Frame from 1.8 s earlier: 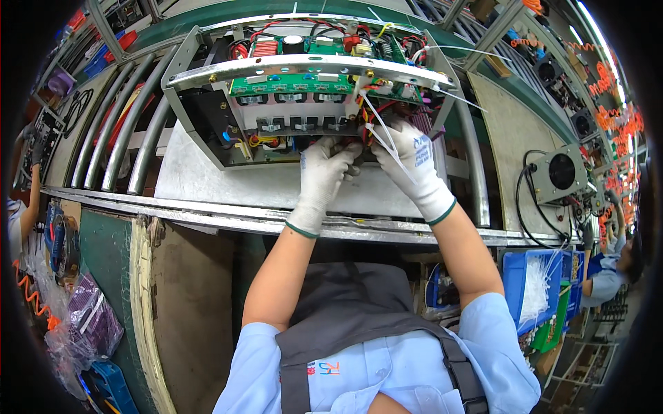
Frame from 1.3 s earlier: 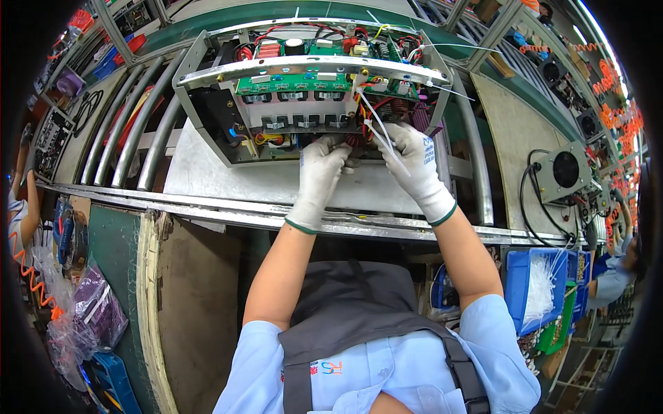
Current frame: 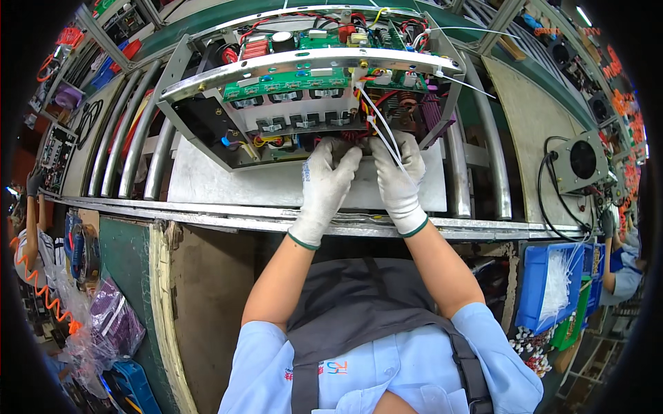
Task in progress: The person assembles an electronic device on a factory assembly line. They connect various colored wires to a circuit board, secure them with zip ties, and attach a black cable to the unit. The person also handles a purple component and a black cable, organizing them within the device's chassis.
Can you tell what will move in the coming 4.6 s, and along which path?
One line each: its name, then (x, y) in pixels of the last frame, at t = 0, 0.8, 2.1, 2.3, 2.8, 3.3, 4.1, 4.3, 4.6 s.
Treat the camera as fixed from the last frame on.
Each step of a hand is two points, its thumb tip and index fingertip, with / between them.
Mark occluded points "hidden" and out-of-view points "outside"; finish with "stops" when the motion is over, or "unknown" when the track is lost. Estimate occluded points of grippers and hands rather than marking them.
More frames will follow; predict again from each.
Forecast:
left hand: (357, 150)/(351, 149) (359, 157)/(344, 134) (360, 152)/(353, 146) (361, 152)/(356, 148) (361, 146)/(347, 140) (353, 140)/(355, 140) (354, 135)/(354, 130) (345, 150)/(339, 142) (353, 128)/(344, 136)
right hand: (373, 142)/(378, 137) (367, 142)/(373, 143) (376, 145)/(375, 137) (372, 147)/(372, 138) (370, 166)/(370, 159) (388, 140)/(386, 135) (369, 150)/(368, 150) (411, 180)/(406, 177) (435, 172)/(431, 166)

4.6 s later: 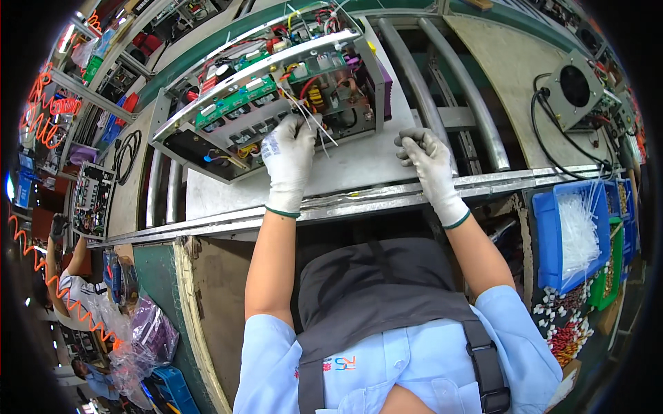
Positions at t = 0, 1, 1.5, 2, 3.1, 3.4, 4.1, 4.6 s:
open welder chassis with purple grille: (271, 95) (271, 95) (271, 95) (273, 97) (260, 99) (162, 144) stops
open gray welder chassis without grille: (576, 91) (576, 91) (576, 91) (576, 91) (576, 91) (576, 91) (561, 88) (520, 64)
black power cord: (549, 135) (549, 135) (549, 135) (549, 135) (549, 135) (549, 135) (549, 135) (459, 173)
left hand: (315, 120)/(310, 130) (322, 127)/(322, 133) (328, 152)/(330, 142) (178, 145)/(158, 138) (381, 141)/(399, 90) (389, 136)/(395, 121) (495, 153)/(509, 143) (423, 122)/(418, 113)
right hand: (404, 138)/(401, 134) (330, 139)/(330, 131) (341, 143)/(338, 122) (404, 71)/(403, 51) (361, 36)/(343, 16) (571, 64)/(575, 69) (547, 90)/(565, 94) (472, 108)/(480, 80)

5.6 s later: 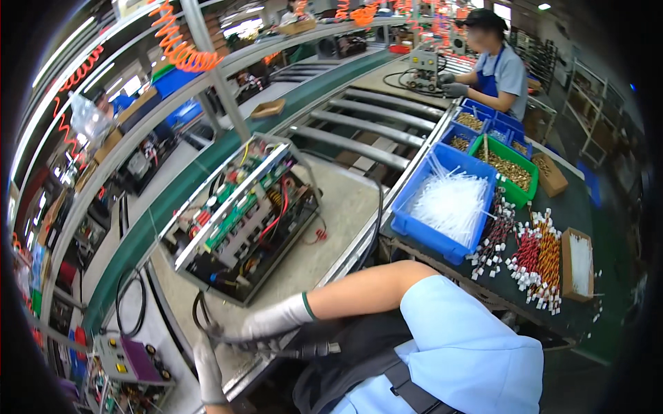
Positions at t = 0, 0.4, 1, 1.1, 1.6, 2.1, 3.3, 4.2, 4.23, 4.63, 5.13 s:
black power cord: (264, 344) (255, 316) (183, 93) (154, 104) (184, 186) (181, 405) (273, 392) (266, 375) (266, 376) (215, 378) (222, 367)
white zip tie: hidden hidden hidden hidden hidden hidden hidden (205, 314) (181, 345) (206, 367) (213, 356)
left hand: (202, 331)/(213, 325) (217, 367)/(207, 356) (171, 121)/(171, 85) (156, 123)/(166, 70) unknown
right hand: (235, 345)/(246, 347) (264, 324)/(268, 318) (326, 177)/(362, 115) (296, 128)/(349, 68) (292, 124)/(287, 103) (157, 338)/(133, 320) (288, 382)/(254, 364) (231, 280)/(211, 268) (219, 323)/(196, 315) (229, 388)/(204, 376) (230, 376)/(207, 360)

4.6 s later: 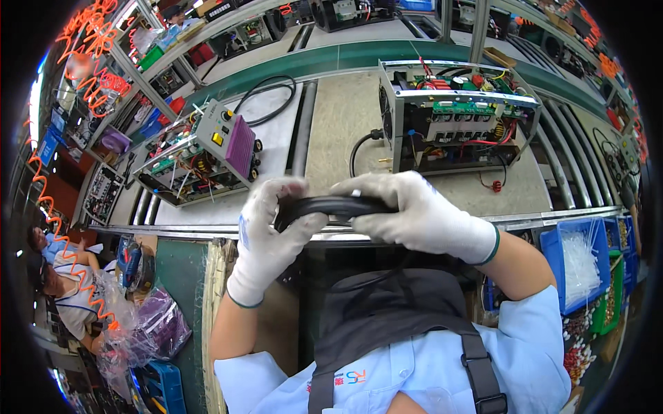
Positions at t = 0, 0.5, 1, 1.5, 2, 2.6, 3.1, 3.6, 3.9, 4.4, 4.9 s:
open gray welder chassis without grille: (458, 116) (458, 116) (458, 116) (458, 116) (458, 116) (458, 116) (464, 119) (390, 127) (395, 126) (360, 134) (364, 127)
black power cord: (334, 210) (336, 210) (339, 205) (336, 209) (308, 206) (292, 71) (397, 56) stops
white zip tie: (355, 194) (364, 191) (357, 185) (347, 189) (336, 200) hidden hidden hidden hidden hidden hidden
left hand: (314, 210)/(294, 188) (355, 227)/(348, 216) (347, 200)/(352, 216) (342, 198)/(344, 214) (325, 229)/(324, 221) (290, 49)/(282, 40) (412, 94)/(413, 69) (312, 69)/(298, 83) (337, 73)/(322, 71) (336, 71)/(320, 59) (437, 147)/(436, 114)
right hand: (360, 230)/(339, 200) (370, 221)/(354, 189) (367, 215)/(357, 183) (362, 217)/(350, 183) (344, 215)/(331, 185) (544, 157)/(548, 145) (520, 157)/(514, 158) (479, 180)/(484, 165) (461, 168)/(463, 151) (456, 172)/(449, 167) (382, 46)/(372, 48)

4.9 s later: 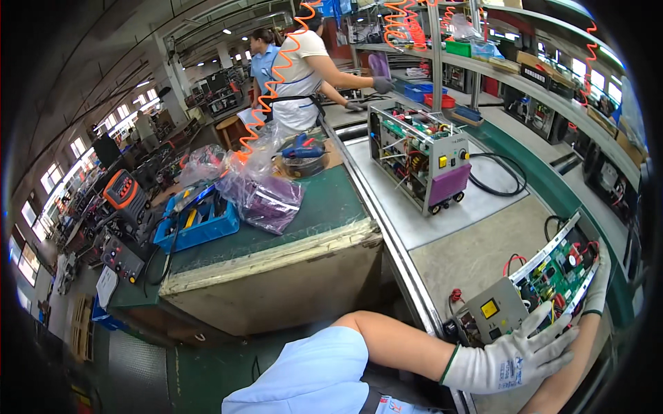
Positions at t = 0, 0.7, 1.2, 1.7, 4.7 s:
open gray welder chassis without grille: (534, 290) (533, 317) (536, 326) (538, 319) (521, 311)
left hand: (541, 368)/(568, 350) (501, 268)/(532, 249) (503, 273)/(535, 250) (496, 256)/(527, 226) (299, 191)/(296, 192)
right hand: (603, 245)/(597, 237) (600, 366)/(605, 356) (594, 377)/(603, 364) (585, 362)/(585, 365) (490, 351)/(496, 334)

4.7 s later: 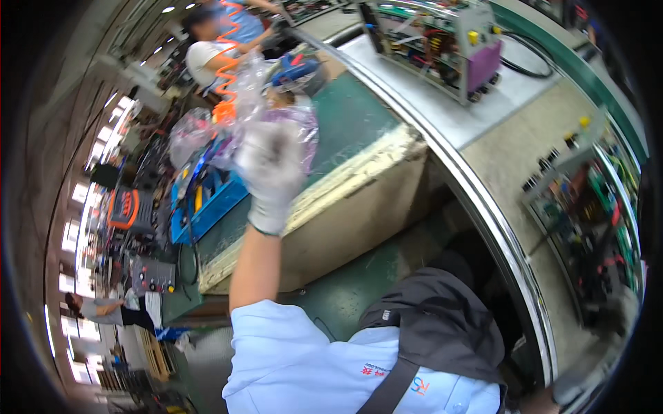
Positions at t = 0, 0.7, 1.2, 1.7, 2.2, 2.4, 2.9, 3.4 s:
white insulating sleeve: hidden (506, 247) (532, 251) (536, 255) stops
purple plastic grille: hidden hidden hidden (251, 152) (207, 160) (194, 164) (187, 170) (169, 161)
left hand: (294, 132)/(290, 136) (493, 246)/(494, 227) (221, 155)/(223, 153) (245, 146)/(250, 143) (193, 186)/(194, 187) (184, 194)/(183, 191) (178, 201)/(179, 200) (165, 198)/(166, 196)
right hand: (588, 304)/(585, 270) (499, 255)/(493, 261) (527, 254)/(521, 255) (529, 257)/(523, 256) (533, 260)/(528, 254) stops

